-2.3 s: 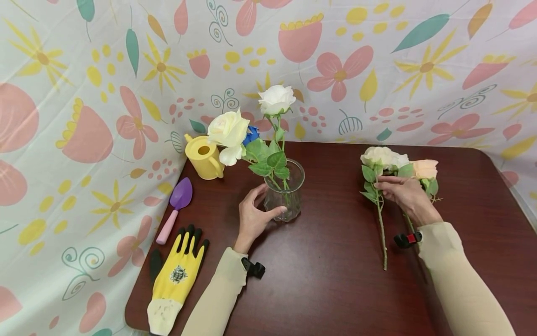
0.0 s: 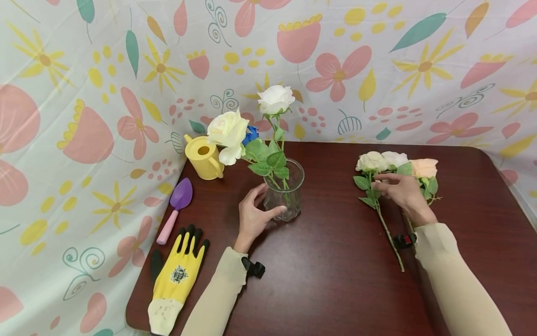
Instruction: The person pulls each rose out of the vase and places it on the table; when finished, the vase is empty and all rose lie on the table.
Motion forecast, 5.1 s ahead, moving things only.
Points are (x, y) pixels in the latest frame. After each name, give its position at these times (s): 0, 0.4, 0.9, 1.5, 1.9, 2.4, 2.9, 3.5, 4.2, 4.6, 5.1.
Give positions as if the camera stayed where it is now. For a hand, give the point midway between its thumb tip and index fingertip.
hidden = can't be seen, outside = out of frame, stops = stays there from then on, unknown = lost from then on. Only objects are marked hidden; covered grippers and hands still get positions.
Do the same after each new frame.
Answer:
white rose: (281, 142) (281, 142) (281, 142) (281, 142) (281, 142) (281, 142) (282, 142) (287, 139) (292, 135) (299, 130) (313, 123)
right hand: (380, 180) (371, 171) (352, 163) (315, 153) (299, 147) (291, 147) (290, 147) (293, 143) (299, 137) (305, 131) (323, 118)

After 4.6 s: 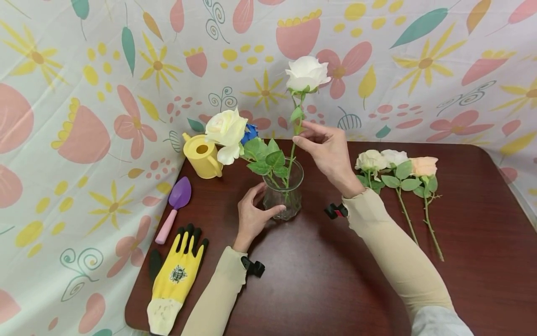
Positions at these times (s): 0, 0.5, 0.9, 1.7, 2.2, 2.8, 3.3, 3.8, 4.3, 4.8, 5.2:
white rose: (298, 129) (313, 121) (325, 114) (363, 108) (380, 105) (387, 117) (379, 138) (365, 164) (359, 179) (357, 187) (356, 190)
right hand: (305, 129) (323, 116) (337, 107) (375, 95) (394, 93) (399, 107) (391, 128) (375, 154) (367, 170) (363, 179) (363, 183)

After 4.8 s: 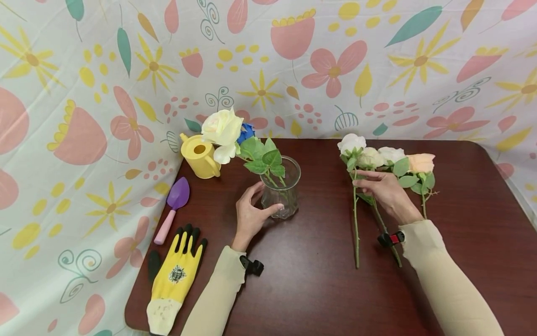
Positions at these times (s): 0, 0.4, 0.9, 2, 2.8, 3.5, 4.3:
white rose: (354, 185) (354, 189) (354, 190) (350, 192) (339, 173) stops
right hand: (360, 177) (360, 181) (361, 183) (359, 186) (353, 170) (312, 158) (286, 155)

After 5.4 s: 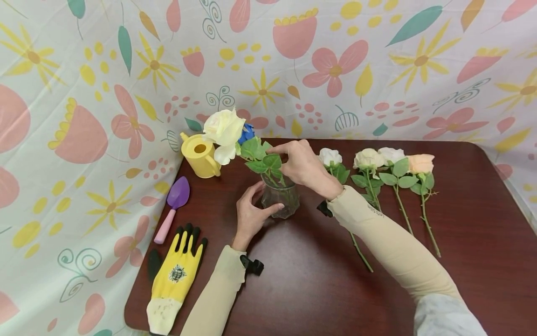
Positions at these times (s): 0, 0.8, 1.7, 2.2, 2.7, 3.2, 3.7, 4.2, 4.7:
blue rose: (259, 149) (275, 139) (305, 125) (326, 112) (344, 101) (363, 120) (361, 150) (360, 171) (358, 178)
right hand: (286, 159) (289, 147) (318, 124) (338, 109) (358, 99) (379, 109) (377, 137) (373, 158) (370, 171)

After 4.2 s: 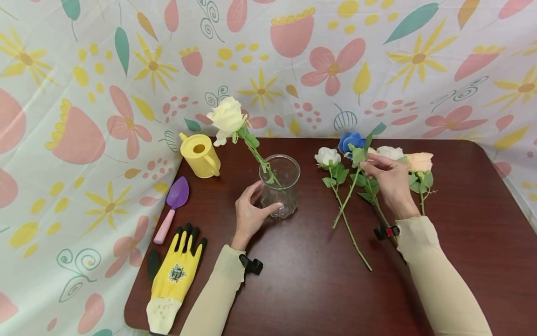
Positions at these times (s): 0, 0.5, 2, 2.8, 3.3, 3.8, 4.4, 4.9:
right hand: (372, 157) (369, 170) (371, 176) (334, 156) (298, 152) (274, 153) (265, 159) (272, 150)

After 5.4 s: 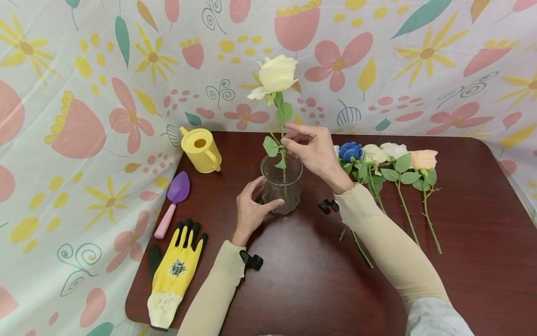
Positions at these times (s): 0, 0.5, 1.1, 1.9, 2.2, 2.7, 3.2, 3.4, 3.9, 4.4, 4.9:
large pale yellow rose: (282, 131) (297, 120) (323, 108) (363, 107) (379, 106) (377, 121) (352, 148) (342, 159) (331, 175) (325, 183) (324, 188)
right hand: (290, 133) (306, 120) (332, 103) (375, 93) (394, 91) (389, 106) (362, 138) (351, 148) (339, 167) (332, 179) (330, 184)

